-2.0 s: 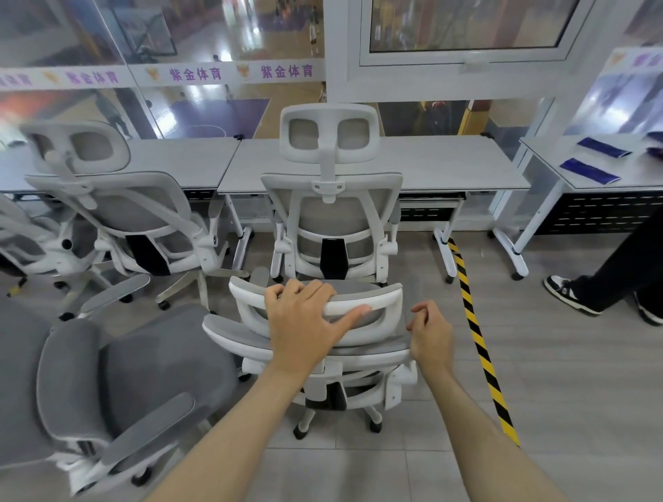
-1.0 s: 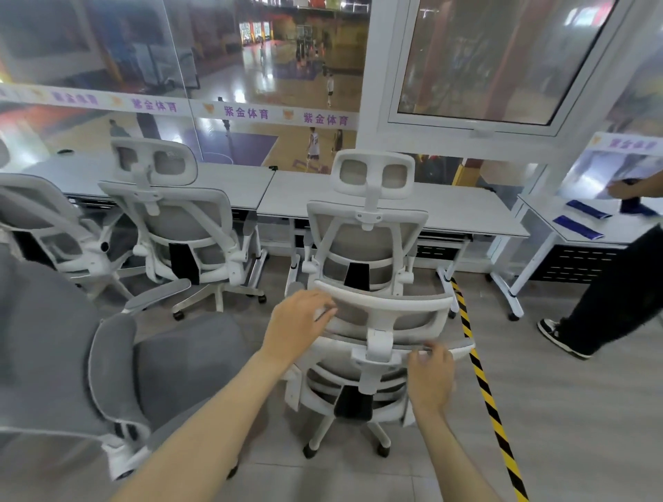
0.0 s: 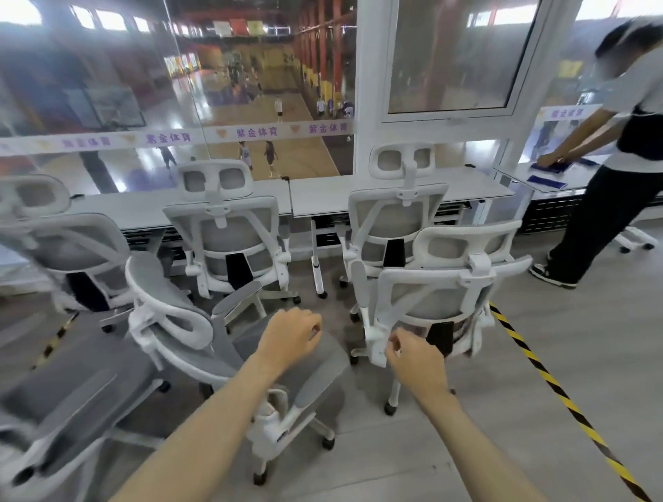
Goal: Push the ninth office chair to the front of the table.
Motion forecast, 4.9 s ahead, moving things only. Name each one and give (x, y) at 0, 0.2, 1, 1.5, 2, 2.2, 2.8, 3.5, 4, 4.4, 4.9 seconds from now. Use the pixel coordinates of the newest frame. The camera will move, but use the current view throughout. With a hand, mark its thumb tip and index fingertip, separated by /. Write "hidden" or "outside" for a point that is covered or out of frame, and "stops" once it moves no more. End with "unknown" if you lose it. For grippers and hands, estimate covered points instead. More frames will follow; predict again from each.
white office chair with grey seat and headrest: (238, 362) (238, 362) (246, 363) (233, 379) (227, 380) (221, 373) (222, 354) (225, 342) (223, 347) (226, 344) (233, 341)
left hand: (316, 331)/(312, 334) (255, 324)/(251, 329) (146, 299)/(153, 287) (125, 321)/(130, 312) (118, 310)/(113, 312) (134, 283)/(116, 296) (148, 257)/(145, 265) (162, 240)/(162, 244) (157, 244)/(159, 249) (163, 244)/(165, 248) (171, 242)/(171, 245)
right hand: (391, 345)/(397, 352) (345, 370)/(350, 381) (200, 356)/(197, 360) (214, 375)/(221, 364) (220, 342)/(236, 336) (226, 324)/(239, 319) (246, 287)/(252, 273) (254, 271)/(247, 267) (252, 277)/(244, 275) (255, 277)/(246, 275) (265, 271)/(255, 270)

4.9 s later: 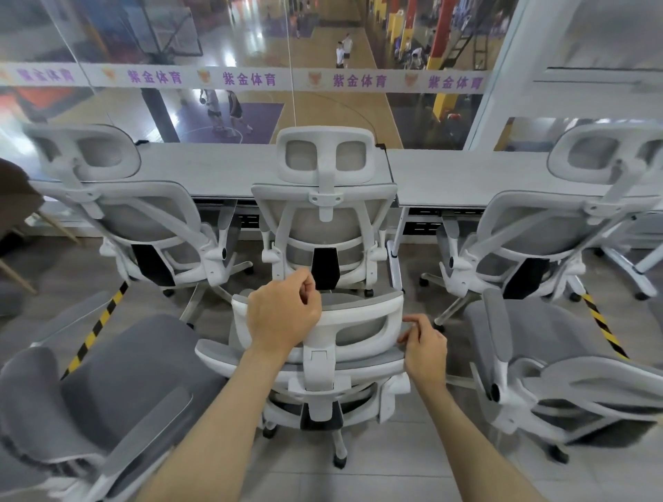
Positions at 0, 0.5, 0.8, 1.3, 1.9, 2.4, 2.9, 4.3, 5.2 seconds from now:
white office chair with grey seat and headrest: (319, 364) (311, 369) (316, 365) (316, 367) (314, 373) (318, 372) (323, 367) (335, 353) (324, 376)
left hand: (305, 292)/(307, 298) (303, 271)/(293, 303) (302, 265)/(299, 296) (277, 303)/(283, 312) (187, 309)/(194, 314) (189, 308)/(210, 311) (190, 312)/(217, 311) (220, 294)/(243, 305) (199, 328)/(218, 348)
right hand: (417, 329)/(402, 324) (412, 339)/(398, 336) (416, 332)/(402, 330) (416, 343)/(402, 340) (420, 328)/(406, 331) (425, 322)/(409, 322) (430, 313)/(412, 315) (434, 302)/(419, 306) (425, 332)/(410, 339)

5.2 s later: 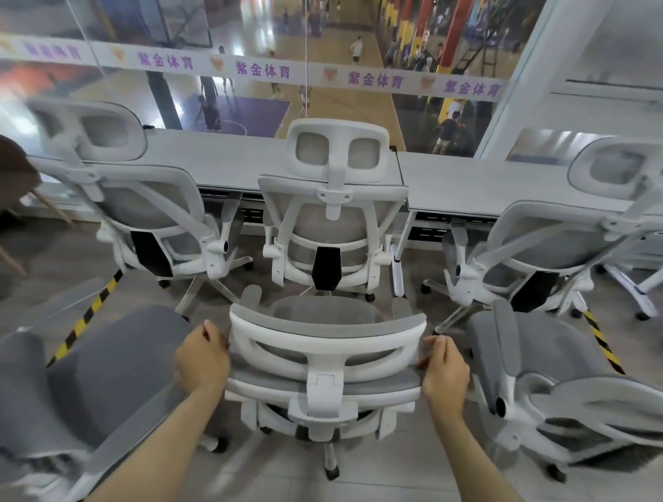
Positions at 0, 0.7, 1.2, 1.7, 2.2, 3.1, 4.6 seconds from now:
white office chair with grey seat and headrest: (326, 381) (321, 375) (320, 369) stops
left hand: (202, 324)/(221, 346) (203, 308)/(221, 323) (204, 308)/(217, 320) (156, 343)/(166, 348) (28, 454)/(40, 461) outside outside
right hand: (443, 342)/(426, 348) (430, 333)/(414, 341) (434, 332)/(421, 340) (400, 414)/(394, 413) outside outside outside

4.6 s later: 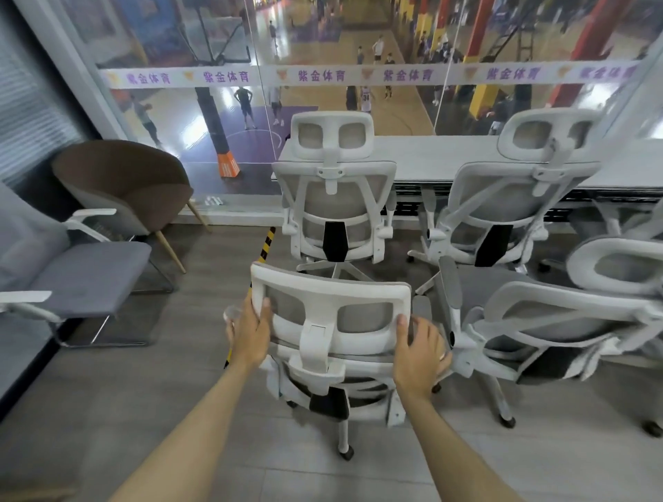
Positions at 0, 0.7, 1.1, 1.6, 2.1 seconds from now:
white office chair with grey seat and headrest: (331, 352) (330, 326) (332, 313) (332, 315) (333, 309)
left hand: (266, 298)/(264, 291) (272, 260)/(263, 267) (275, 237)/(265, 246) (275, 240)/(265, 248) (275, 239)/(264, 234)
right hand: (406, 317)/(409, 320) (390, 266)/(387, 285) (384, 246)/(384, 273) stops

